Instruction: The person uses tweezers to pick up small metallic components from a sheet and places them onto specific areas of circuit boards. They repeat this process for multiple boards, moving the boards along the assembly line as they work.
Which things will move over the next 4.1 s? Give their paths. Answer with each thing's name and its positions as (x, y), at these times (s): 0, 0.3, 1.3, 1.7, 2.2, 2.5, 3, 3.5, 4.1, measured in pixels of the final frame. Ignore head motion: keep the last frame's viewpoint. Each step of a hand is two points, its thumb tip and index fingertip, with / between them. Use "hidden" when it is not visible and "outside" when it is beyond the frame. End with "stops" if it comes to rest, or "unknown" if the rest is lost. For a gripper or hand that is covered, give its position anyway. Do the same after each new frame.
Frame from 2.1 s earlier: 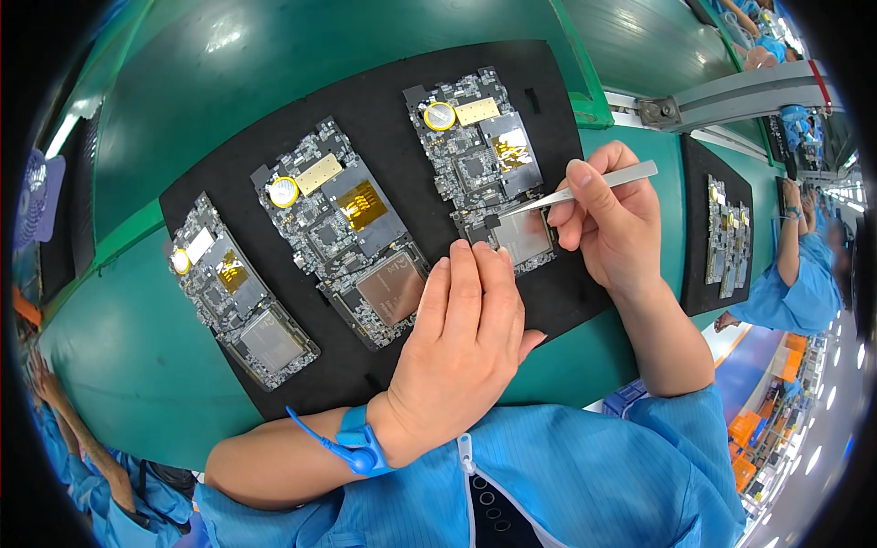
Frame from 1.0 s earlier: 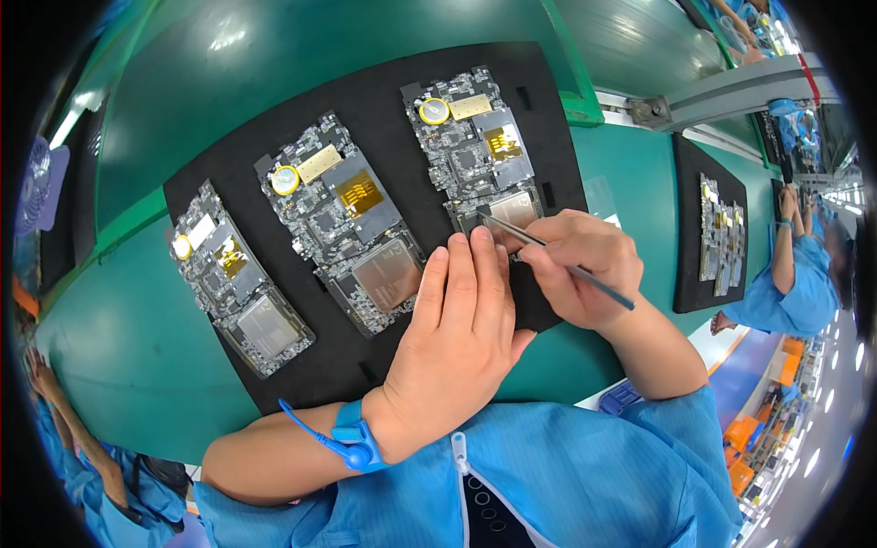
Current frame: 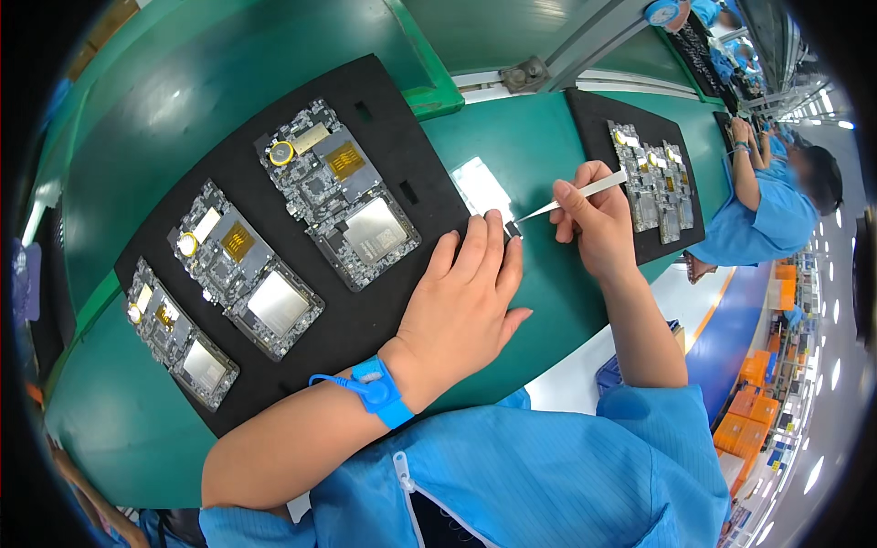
metal tweezers: (575, 196) (578, 200) (314, 239) (315, 248) (320, 250) (328, 301) (323, 310) (581, 202) (581, 203)
small dark adhesive pad: (511, 229) (514, 228) (259, 305) (258, 306) (254, 306) stops
left hand: (518, 311)/(514, 247) (519, 308)/(518, 243) (357, 378)/(295, 326) (355, 377)/(296, 327) (352, 380)/(300, 332) (347, 385)/(298, 327) (344, 380)/(290, 329) (500, 336)/(499, 269) (509, 312)/(513, 244)
right hand: (561, 183)/(576, 187) (569, 184)/(583, 187) (288, 226)/(321, 215) (293, 233)/(321, 223) (295, 241)/(325, 226) (294, 289)/(316, 286) (282, 310)/(300, 298) (570, 181)/(584, 187) (568, 190)/(583, 190)

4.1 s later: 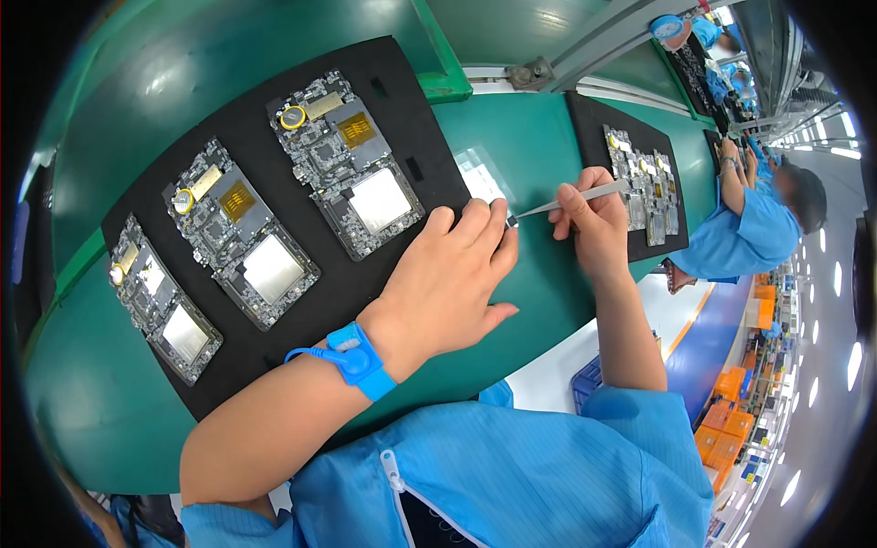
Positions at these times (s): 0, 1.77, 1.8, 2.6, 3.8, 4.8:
metal tweezers: (575, 199) (210, 288) (210, 288) (211, 341) (485, 128) (683, 172)
black foam tray with three circuit boards: (278, 223) (278, 223) (278, 223) (278, 223) (279, 244) (630, 181)
black foam tray with three circuit boards: hidden hidden hidden (236, 43) (236, 43) (252, 30)
small dark adhesive pad: (513, 221) (187, 329) (187, 329) (173, 335) hidden hidden
left hand: (501, 300)/(508, 232) (259, 397)/(211, 355) (259, 397)/(211, 355) (260, 412)/(211, 358) (135, 366)/(146, 355) (233, 111)/(233, 107)
right hand: (564, 185)/(578, 188) (191, 273)/(216, 261) (191, 274)/(216, 261) (196, 341)/(208, 335) (455, 156)/(462, 151) (672, 164)/(676, 156)

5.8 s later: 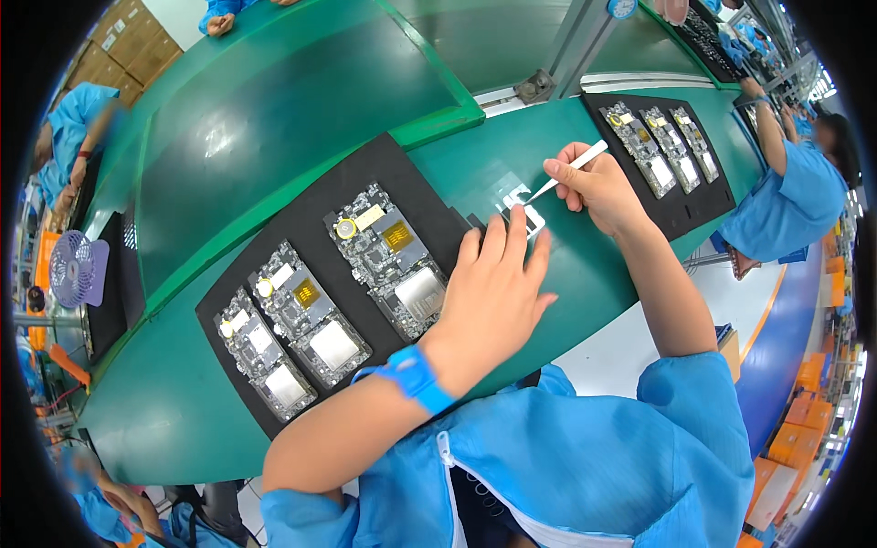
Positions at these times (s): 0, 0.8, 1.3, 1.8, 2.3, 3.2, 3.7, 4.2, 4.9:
metal tweezers: (567, 171) (571, 182) (472, 242) (466, 244) (471, 254) (517, 263) (582, 184) (597, 184) (366, 298)
small dark adhesive pad: hidden (518, 207) (418, 289) (416, 290) (411, 290) (400, 290) (400, 290) hidden hidden
small dark adhesive pad: hidden hidden hidden hidden hidden hidden (532, 221) (537, 205) (326, 341)
left hand: (545, 299)/(538, 240) (539, 347)/(519, 274) (470, 370)/(433, 313) (469, 366)/(433, 314) (470, 372)/(437, 316) (474, 374)/(435, 320) (559, 293)/(538, 230) (563, 297)/(538, 233) (407, 395)/(362, 360)
right hand: (548, 163)/(561, 171) (560, 166)/(567, 172) (449, 231)/(477, 225) (447, 232)/(476, 227) (453, 248)/(485, 238) (498, 253)/(527, 247) (568, 175)/(584, 175) (592, 168)/(607, 173) (344, 289)/(372, 278)

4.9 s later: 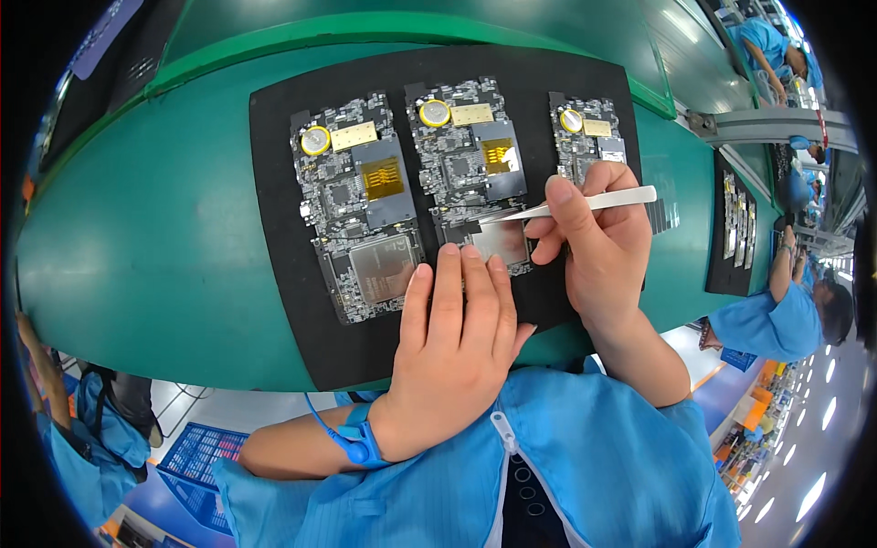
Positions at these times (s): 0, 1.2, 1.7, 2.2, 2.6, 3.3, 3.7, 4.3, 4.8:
metal tweezers: (573, 205) (570, 215) (561, 249) (701, 212) (701, 224) (722, 230) (498, 224) (488, 240) (487, 234)
small dark adhesive pad: hidden hidden hidden hidden (659, 224) (685, 216) (376, 253) (375, 262) (376, 261)
left hand: (513, 329)/(494, 270) (508, 321)/(495, 269) (497, 331)/(487, 273) (598, 328)/(610, 266) (641, 293)/(657, 235) (614, 346)/(636, 292) (427, 348)/(408, 281) (441, 347)/(419, 293) (437, 344)/(420, 293)
right hand: (559, 181)/(583, 188) (553, 192)/(584, 205) (522, 234)/(559, 241) (709, 198)/(711, 208) (702, 210)/(705, 218) (732, 211)/(729, 230) (476, 202)/(519, 206) (464, 221)/(516, 216) (461, 215)/(512, 210)

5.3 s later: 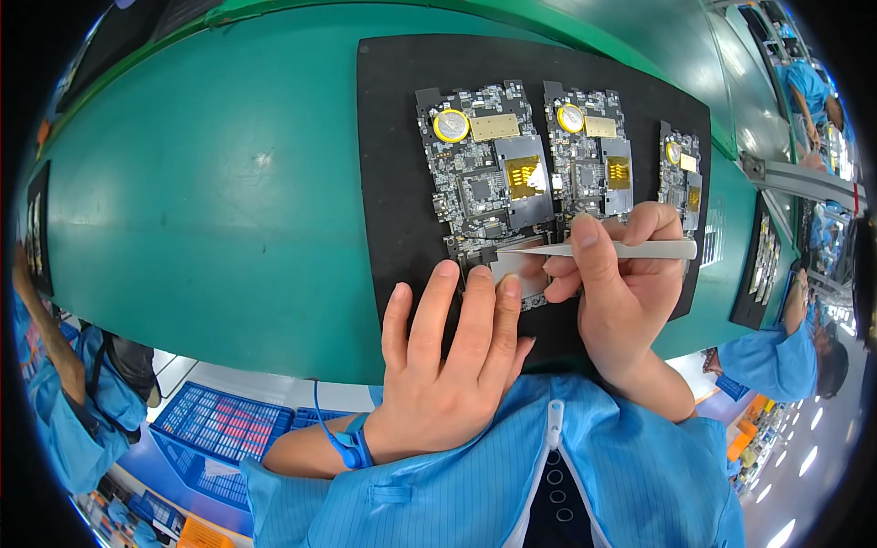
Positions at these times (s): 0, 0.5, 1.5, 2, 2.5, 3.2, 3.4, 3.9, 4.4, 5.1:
metal tweezers: (600, 249) (602, 250) (606, 295) (575, 308) (743, 279) (724, 235) (747, 294) (743, 271) (734, 237) (737, 236)
black foam tray with three circuit boards: (541, 201) (541, 201) (541, 201) (541, 201) (541, 201) (601, 221) (680, 272) (737, 282) (757, 286) (757, 286)
left hand: (517, 341)/(510, 291) (515, 341)/(509, 291) (508, 350)/(512, 291) (503, 345)/(503, 295) (473, 335)/(492, 297) (474, 231)/(461, 246) (694, 284)/(675, 278) (707, 252)/(721, 230) (671, 270)/(696, 246) (675, 268)/(702, 245)
right hand: (582, 227)/(621, 231) (586, 230)/(627, 231) (568, 269)/(605, 297) (525, 284)/(557, 316) (751, 241)/(747, 227) (716, 237)/(706, 237) (736, 291)/(731, 290) (795, 290)/(783, 282) (733, 223)/(724, 228) (747, 225)/(736, 231)

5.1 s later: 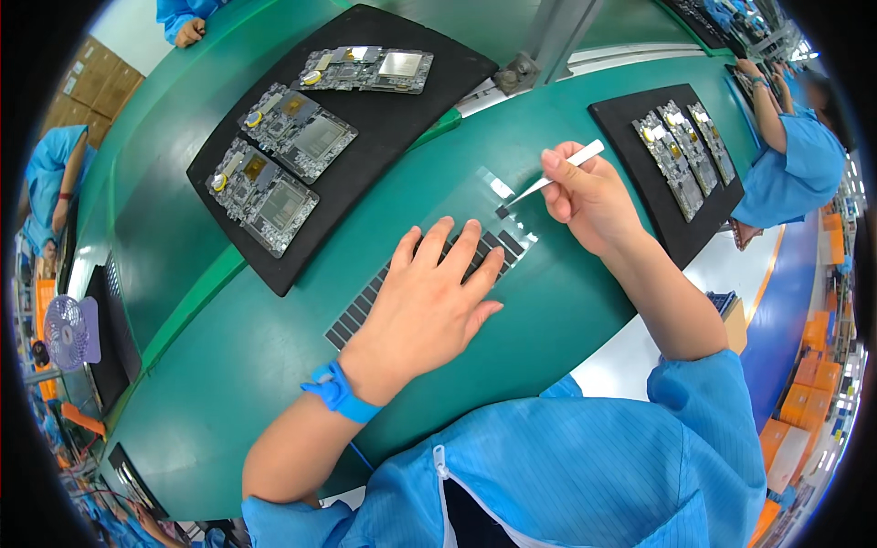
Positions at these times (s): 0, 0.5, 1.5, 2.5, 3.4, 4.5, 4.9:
metal tweezers: (554, 175) (578, 168) (371, 249) (373, 275) (373, 287) (567, 182) (572, 186)
black foam tray with three circuit boards: (326, 134) (319, 185) (322, 299) stops
circuit board with coin battery: (366, 70) (359, 122) (308, 284) stops
small dark adhesive pad: (502, 212) (536, 197) (336, 306) (335, 313) hidden (323, 313) (323, 313)
left hand: (484, 300)/(494, 250) (271, 348)/(269, 306) (372, 376)/(363, 339) (376, 367)/(368, 342) (368, 369)/(358, 336) (527, 316)/(519, 259) (530, 311)/(520, 258)
right hand: (548, 153)/(554, 166) (584, 143)/(582, 157) (347, 234)/(374, 234) (350, 270)/(374, 259) (349, 287)/(373, 277) (549, 169)/(561, 177) (558, 169)/(569, 175)

